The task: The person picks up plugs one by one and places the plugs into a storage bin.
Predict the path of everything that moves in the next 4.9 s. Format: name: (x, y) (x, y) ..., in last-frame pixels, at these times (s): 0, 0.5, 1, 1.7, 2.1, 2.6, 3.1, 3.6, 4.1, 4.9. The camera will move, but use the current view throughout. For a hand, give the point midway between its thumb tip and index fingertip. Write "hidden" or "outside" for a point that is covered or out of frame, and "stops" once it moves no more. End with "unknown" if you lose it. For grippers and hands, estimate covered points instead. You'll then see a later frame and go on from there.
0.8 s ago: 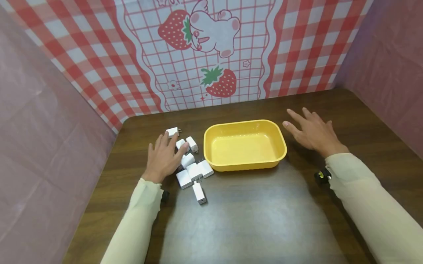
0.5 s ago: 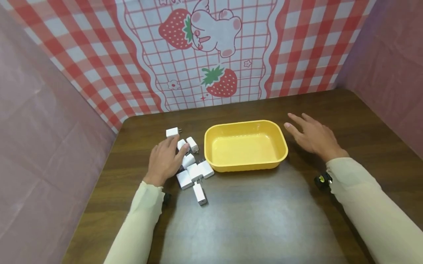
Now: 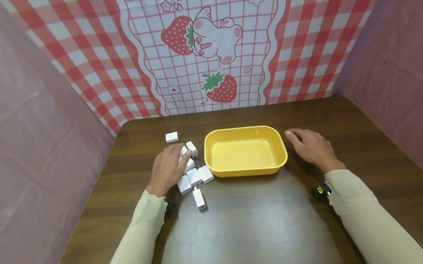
white charger plug: (190, 165) (190, 165) (190, 165) (189, 162) (189, 162) (190, 161) (189, 161) (188, 157) (186, 154) (194, 149)
left hand: (192, 148) (193, 153) (193, 160) (195, 166) (195, 164) (192, 162) (192, 162) (191, 157) (191, 151) (195, 144)
right hand: (291, 131) (290, 137) (288, 141) (280, 142) stops

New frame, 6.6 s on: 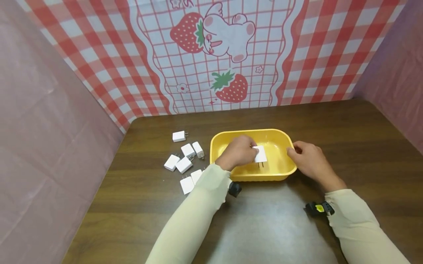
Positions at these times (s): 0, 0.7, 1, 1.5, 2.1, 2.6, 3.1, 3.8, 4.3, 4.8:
white charger plug: (260, 154) (273, 164) stops
left hand: (260, 152) (270, 161) (274, 162) (276, 161) (258, 152) (243, 142) (226, 144) (206, 158) (193, 176) (193, 183)

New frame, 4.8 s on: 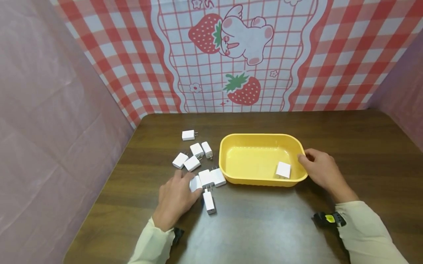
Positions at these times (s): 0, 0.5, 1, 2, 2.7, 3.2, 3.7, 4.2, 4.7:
white charger plug: (196, 183) (196, 184) (195, 184) (193, 183) (195, 179) (204, 172) (228, 164) (247, 162) (262, 153)
left hand: (201, 182) (201, 183) (201, 183) (199, 182) (200, 180) (208, 173) (231, 165) (249, 162) (262, 157)

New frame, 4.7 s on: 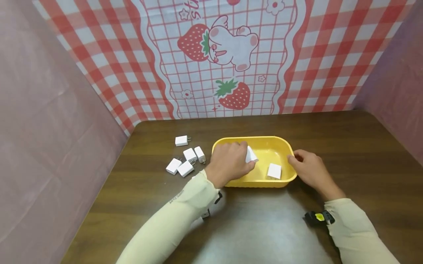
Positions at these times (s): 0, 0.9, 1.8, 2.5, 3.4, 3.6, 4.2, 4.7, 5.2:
white charger plug: (251, 155) (264, 156) hidden (265, 158) stops
left hand: (252, 159) (263, 161) (270, 156) (264, 152) (237, 149) (232, 146) (210, 149) (195, 152) (189, 162)

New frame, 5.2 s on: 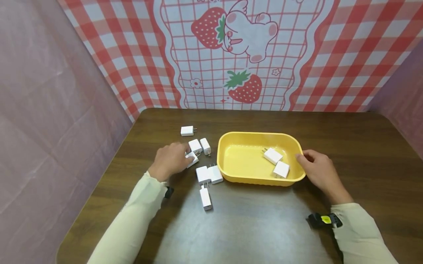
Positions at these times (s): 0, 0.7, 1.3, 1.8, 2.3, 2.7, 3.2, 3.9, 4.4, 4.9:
white charger plug: (192, 158) (192, 158) (192, 158) (192, 158) (193, 155) (197, 151) (204, 148) (221, 144) (236, 146) (245, 147)
left hand: (196, 155) (198, 158) (196, 159) (196, 160) (197, 156) (200, 154) (208, 149) (224, 145) (239, 146) (248, 147)

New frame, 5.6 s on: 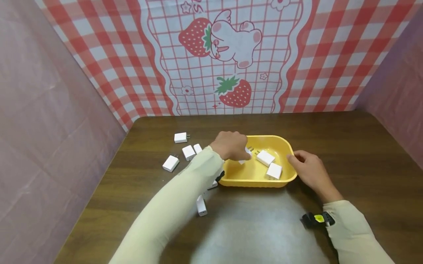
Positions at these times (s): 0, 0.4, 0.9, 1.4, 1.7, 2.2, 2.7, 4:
left hand: (248, 155) (251, 154) (250, 154) (250, 151) (248, 148) (246, 150) (249, 154) (207, 149)

